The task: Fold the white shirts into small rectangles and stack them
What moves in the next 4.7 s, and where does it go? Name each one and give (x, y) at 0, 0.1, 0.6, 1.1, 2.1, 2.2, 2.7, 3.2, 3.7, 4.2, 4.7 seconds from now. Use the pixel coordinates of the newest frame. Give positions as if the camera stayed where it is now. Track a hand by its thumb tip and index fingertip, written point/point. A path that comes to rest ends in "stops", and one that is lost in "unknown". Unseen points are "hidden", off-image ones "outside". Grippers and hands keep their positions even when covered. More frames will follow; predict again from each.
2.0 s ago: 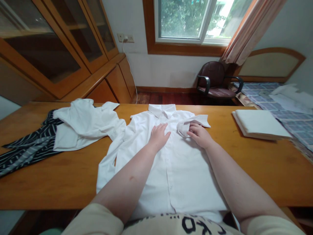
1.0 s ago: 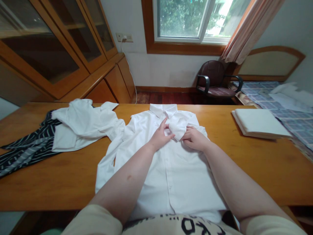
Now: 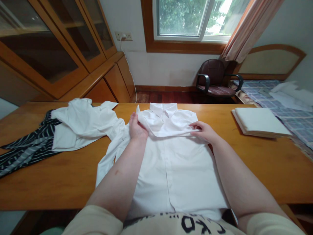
left hand: (136, 114)/(136, 111) (129, 114)/(134, 111) (140, 113)/(142, 118) (163, 133)/(161, 133) (166, 135)/(164, 130) (166, 135)/(163, 134) (162, 137)/(166, 129) (164, 141)/(167, 138) (164, 139)/(166, 130) (162, 140)/(166, 131) (161, 141)/(165, 131)
right hand: (191, 132)/(190, 127) (193, 133)/(189, 128) (204, 124)/(203, 122) (199, 125)/(197, 123) (194, 133)/(187, 133) (196, 128)/(188, 131) (194, 124)/(193, 120) (192, 126)/(190, 125) (187, 133)/(187, 125) (199, 125)/(200, 131) (196, 128)/(198, 131)

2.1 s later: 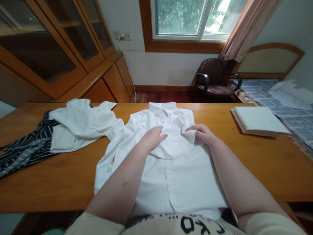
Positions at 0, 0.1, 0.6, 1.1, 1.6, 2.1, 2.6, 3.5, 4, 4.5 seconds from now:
left hand: (166, 135)/(164, 130) (166, 135)/(163, 134) (161, 137)/(166, 129) (164, 141)/(166, 138) (163, 139)/(166, 130) (161, 140)/(166, 131) (161, 141)/(165, 131) (164, 134)/(167, 126) (147, 148)/(146, 137) (132, 153)/(131, 142)
right hand: (194, 133)/(186, 133) (196, 128)/(188, 131) (194, 124)/(193, 120) (192, 126)/(190, 124) (186, 133)/(187, 125) (198, 125)/(200, 130) (195, 128)/(198, 131) (187, 120)/(185, 114) (182, 124)/(183, 115) (182, 124)/(183, 115)

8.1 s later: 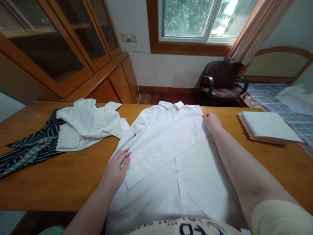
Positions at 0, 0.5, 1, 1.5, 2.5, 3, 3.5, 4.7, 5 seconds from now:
left hand: (129, 158)/(131, 154) (130, 159)/(130, 162) (129, 162)/(135, 154) (141, 172)/(149, 159) (141, 174)/(149, 159) (141, 173)/(149, 159) (141, 172)/(148, 159) (114, 144)/(120, 135) (165, 155)/(173, 149)
right hand: (203, 116)/(205, 119) (202, 121)/(205, 126) (186, 129)/(187, 120) (192, 121)/(196, 114) (191, 113)/(194, 107) (176, 138)/(178, 127) (194, 128)/(203, 120) (177, 140)/(177, 128) (178, 138)/(177, 130)

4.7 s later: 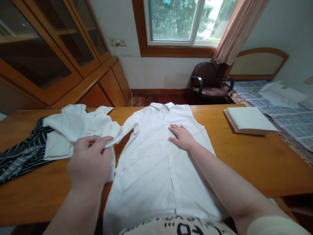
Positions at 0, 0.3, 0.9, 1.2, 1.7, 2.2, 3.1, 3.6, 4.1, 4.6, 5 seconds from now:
left hand: (104, 146)/(110, 138) (156, 153)/(164, 147) (142, 138)/(143, 134) (146, 145)/(151, 144) (134, 136)/(139, 135) (128, 132)/(131, 130) (144, 121)/(138, 118) (131, 118)/(130, 118) (145, 122)/(143, 115) (141, 116)/(137, 112) (133, 114)/(131, 111)
right hand: (168, 138)/(169, 128) (170, 136)/(169, 129) (172, 136)/(169, 129) (170, 144)/(166, 132) (181, 135)/(177, 130) (178, 128)/(180, 134) (177, 128)/(177, 132) (183, 125)/(182, 128) (177, 130)/(176, 128) (178, 127)/(178, 127) (178, 127)/(178, 127)

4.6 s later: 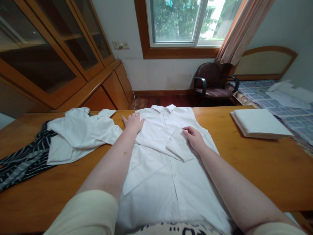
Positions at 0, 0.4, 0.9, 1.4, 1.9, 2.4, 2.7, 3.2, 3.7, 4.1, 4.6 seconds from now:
left hand: (144, 119)/(140, 115) (136, 117)/(134, 114) (136, 119)/(134, 118) (139, 117)/(141, 115) (142, 119)/(137, 113) (141, 118)/(140, 114) (135, 116)/(135, 115) (139, 119)/(138, 115) (137, 117)/(134, 113) (139, 116)/(138, 112) (148, 122)/(142, 114)
right hand: (183, 131)/(183, 131) (183, 131)/(182, 131) (183, 131)/(182, 131) (183, 130)/(182, 131) (182, 133)/(182, 131) (182, 133)/(182, 131) (182, 133)/(182, 130) (182, 133)/(182, 130) (182, 133)/(182, 131) (182, 133)/(182, 133) (203, 125)/(201, 135)

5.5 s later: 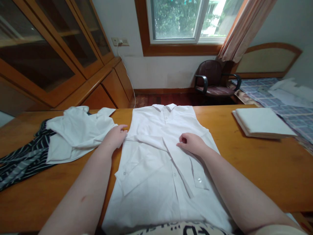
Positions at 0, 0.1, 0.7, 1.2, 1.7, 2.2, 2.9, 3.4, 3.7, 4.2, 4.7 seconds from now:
left hand: (126, 130)/(127, 125) (125, 137)/(129, 130) (126, 135)/(129, 132) (124, 136)/(125, 134) (125, 136)/(125, 135) (124, 136)/(126, 135) (124, 136)/(127, 135) (129, 134)/(128, 135) (132, 132)/(133, 131) (129, 128)/(130, 132) (136, 128)/(134, 118)
right hand: (178, 144)/(182, 144) (178, 144)/(183, 145) (178, 143)/(184, 146) (179, 147)/(183, 146) (183, 152)/(189, 151) (195, 152)/(200, 156) (209, 158)/(213, 160) (209, 157)/(214, 165) (201, 153)/(206, 156) (194, 144)/(198, 150) (194, 146)/(199, 152)

